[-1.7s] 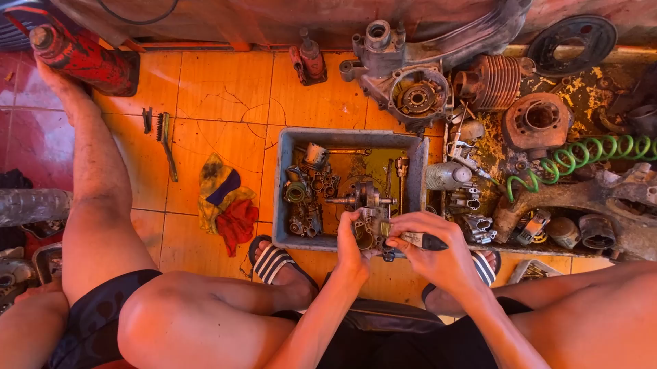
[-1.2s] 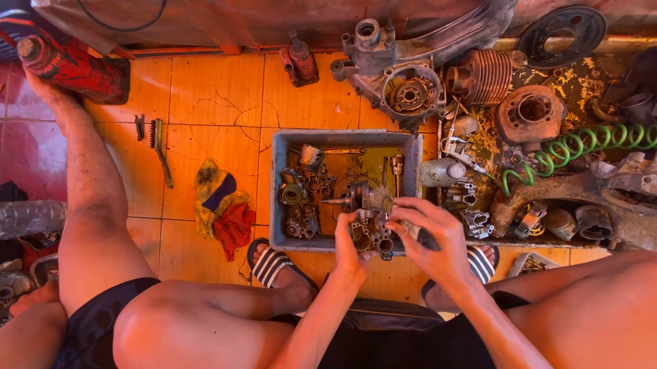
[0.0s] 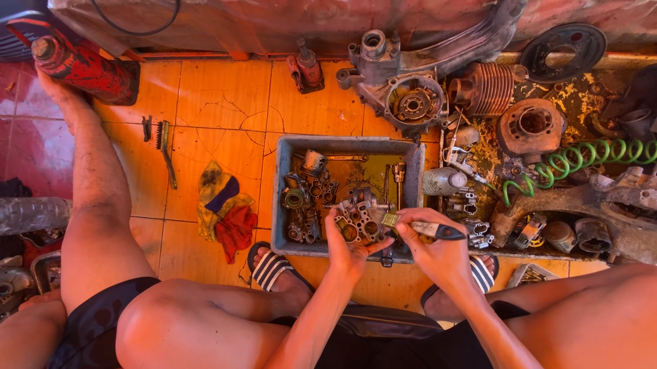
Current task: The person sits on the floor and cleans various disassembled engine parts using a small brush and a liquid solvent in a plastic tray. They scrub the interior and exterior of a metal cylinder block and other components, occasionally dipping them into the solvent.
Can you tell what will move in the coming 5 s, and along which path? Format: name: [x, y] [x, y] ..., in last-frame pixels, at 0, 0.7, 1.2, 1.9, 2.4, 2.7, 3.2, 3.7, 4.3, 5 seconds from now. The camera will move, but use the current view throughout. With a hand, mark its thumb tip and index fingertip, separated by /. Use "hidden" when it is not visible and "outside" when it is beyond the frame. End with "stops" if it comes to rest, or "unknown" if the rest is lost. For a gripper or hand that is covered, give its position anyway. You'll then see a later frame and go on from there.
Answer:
small metal engine housing with round bores: [360, 222] [348, 220] [346, 217] [343, 219] [349, 217] [347, 214] [357, 216] [356, 224] [362, 239] [364, 240]
paintbrush with black-tipped handle: [416, 225] [391, 241] [387, 252] [395, 232] [413, 216] [418, 214] [424, 210] [423, 209] [409, 222] [399, 226]
left hand: [333, 207]/[353, 211] [329, 208]/[340, 207] [326, 211]/[345, 207] [319, 206]/[339, 212] [324, 203]/[340, 217] [319, 206]/[335, 221] [329, 215]/[344, 195] [331, 215]/[352, 201] [344, 217]/[358, 219] [347, 216]/[338, 220]
right hand: [396, 222]/[399, 223] [376, 245]/[376, 238] [371, 254]/[369, 243] [382, 232]/[385, 232] [401, 209]/[399, 212] [403, 206]/[403, 212] [408, 203]/[408, 208] [407, 203]/[409, 208] [396, 221]/[398, 225] [386, 225]/[390, 229]

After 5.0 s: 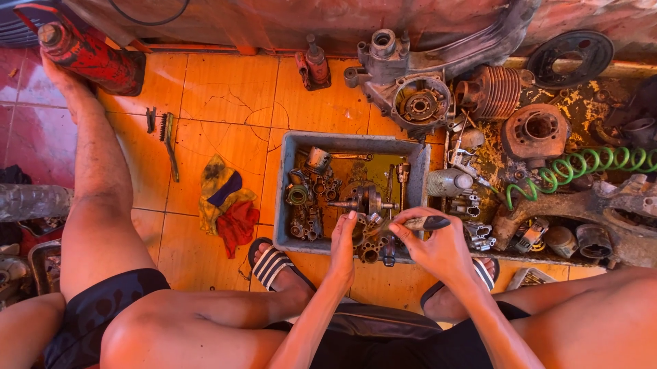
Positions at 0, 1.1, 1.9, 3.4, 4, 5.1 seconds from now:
small metal engine housing with round bores: [369, 239] [368, 238] [382, 248] [375, 244] [369, 233] [364, 224]
paintbrush with black-tipped handle: [407, 224] [396, 240] [407, 219] [418, 217] [412, 224] [387, 230]
left hand: [353, 214]/[342, 218] [346, 209]/[350, 207] [356, 219]/[378, 218] [354, 213]/[367, 216] [355, 209]/[361, 204] [356, 206]/[344, 211]
right hand: [393, 224]/[397, 227] [379, 238]/[379, 239] [395, 215]/[398, 219] [404, 213]/[406, 216] [394, 225]/[398, 229] [380, 239]/[375, 223]

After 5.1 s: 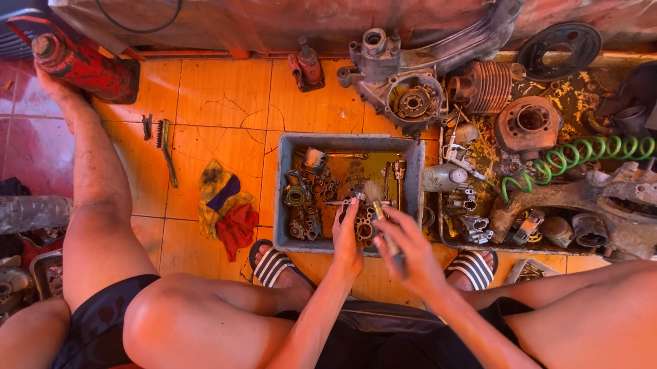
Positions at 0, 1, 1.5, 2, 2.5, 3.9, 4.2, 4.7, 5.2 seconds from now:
small metal engine housing with round bores: [362, 223] [320, 230] [322, 228] [333, 229] [340, 233] [325, 230] stops
paintbrush with black-tipped handle: [385, 228] [355, 262] [360, 250] [383, 235] [383, 221] [387, 203] stops
left hand: [353, 206]/[342, 211] [311, 217]/[312, 216] [316, 212]/[305, 223] [325, 212]/[314, 223] [330, 218]/[321, 225] [311, 219]/[305, 227] [319, 215]/[308, 230] [320, 217]/[310, 228] [301, 216]/[308, 214]
right hand: [378, 237]/[372, 221] [382, 279]/[356, 274] [379, 270]/[364, 260] [385, 276]/[377, 244] [359, 248]/[373, 216] [362, 238]/[356, 229] [361, 236]/[355, 227] [363, 236]/[360, 227] [351, 232]/[353, 232]

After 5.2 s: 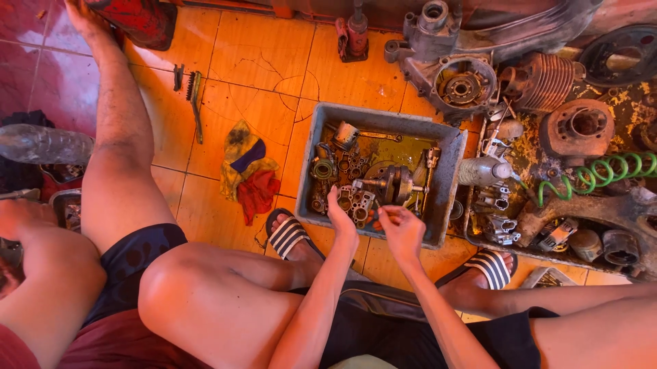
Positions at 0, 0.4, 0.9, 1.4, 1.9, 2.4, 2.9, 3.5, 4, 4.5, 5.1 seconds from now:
small metal engine housing with round bores: [356, 204] [385, 197] [404, 190] [401, 193] [398, 193] [399, 195] [396, 195] stops
small thin metal pick: [378, 206] [416, 186] [436, 190] [420, 200] [409, 204] hidden hidden hidden hidden hidden hidden
left hand: [333, 187]/[337, 187] [351, 177]/[377, 172] [374, 153]/[406, 149] [364, 170]/[398, 165] [365, 177]/[396, 171] [369, 177]/[400, 173] [368, 177]/[396, 172] [370, 180]/[398, 176] [371, 182]/[398, 176] [370, 180]/[397, 175] [368, 179]/[392, 171]
right hand: [379, 211]/[381, 211] [428, 194]/[431, 185] [446, 188]/[444, 188] [432, 209]/[426, 198] [414, 219]/[415, 200] [416, 218]/[412, 203] [424, 215]/[410, 209] [411, 219]/[413, 208] [409, 222]/[410, 211] [410, 221]/[409, 211] [411, 217]/[407, 210]

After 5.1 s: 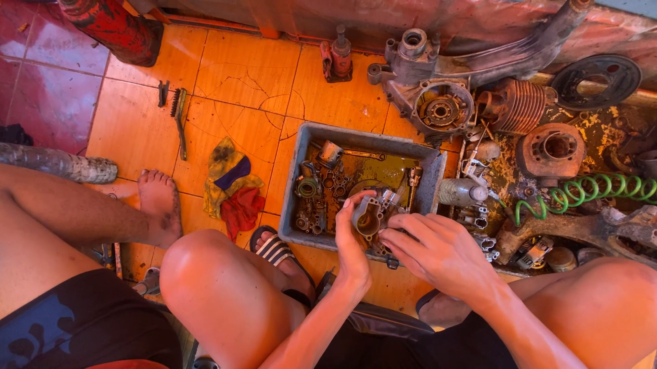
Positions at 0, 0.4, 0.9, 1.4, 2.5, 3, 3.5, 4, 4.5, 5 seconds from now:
small metal engine housing with round bores: [373, 219] [372, 219] [375, 219] [374, 221] [349, 224] [348, 251] [348, 248] [347, 240] [342, 236] [342, 232]
left hand: [347, 202]/[371, 194] [346, 202]/[373, 194] [354, 203]/[373, 195] [351, 204]/[368, 197] [328, 203]/[349, 199] [331, 232]/[345, 234] [342, 221]/[339, 227] [333, 223]/[328, 232] [324, 223]/[323, 229] [321, 226]/[317, 228]
right hand: [388, 242]/[384, 235] [388, 241]/[387, 234] [398, 231]/[391, 230] [408, 225]/[388, 230] [361, 261]/[358, 213] [351, 277]/[355, 242] [350, 266]/[352, 244] [353, 260]/[349, 238] [352, 262]/[348, 232] [342, 263]/[356, 240]

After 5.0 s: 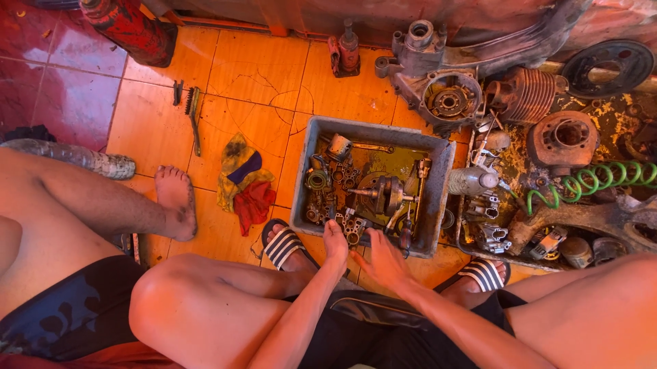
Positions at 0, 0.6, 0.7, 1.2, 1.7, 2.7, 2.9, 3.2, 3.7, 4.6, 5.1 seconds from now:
small metal engine housing with round bores: [351, 227] [361, 222] [363, 223] [354, 221] [324, 205] [312, 205] stops
left hand: [330, 219]/[327, 221] [348, 215]/[338, 215] [349, 219]/[339, 218] [338, 216]/[331, 217] [304, 207]/[297, 201] [312, 192]/[309, 189] [335, 191]/[337, 189] [348, 199]/[353, 202] [349, 203]/[353, 211] [366, 211]/[353, 211] [372, 212]/[357, 213]
right hand: [352, 253]/[365, 231] [358, 234]/[376, 218] [357, 238]/[376, 217] [351, 234]/[367, 215] [312, 218]/[335, 202] [364, 224]/[370, 216] [376, 212]/[400, 202] [376, 213]/[403, 178] [374, 231]/[387, 227] [380, 223]/[376, 223] [376, 218]/[374, 220]

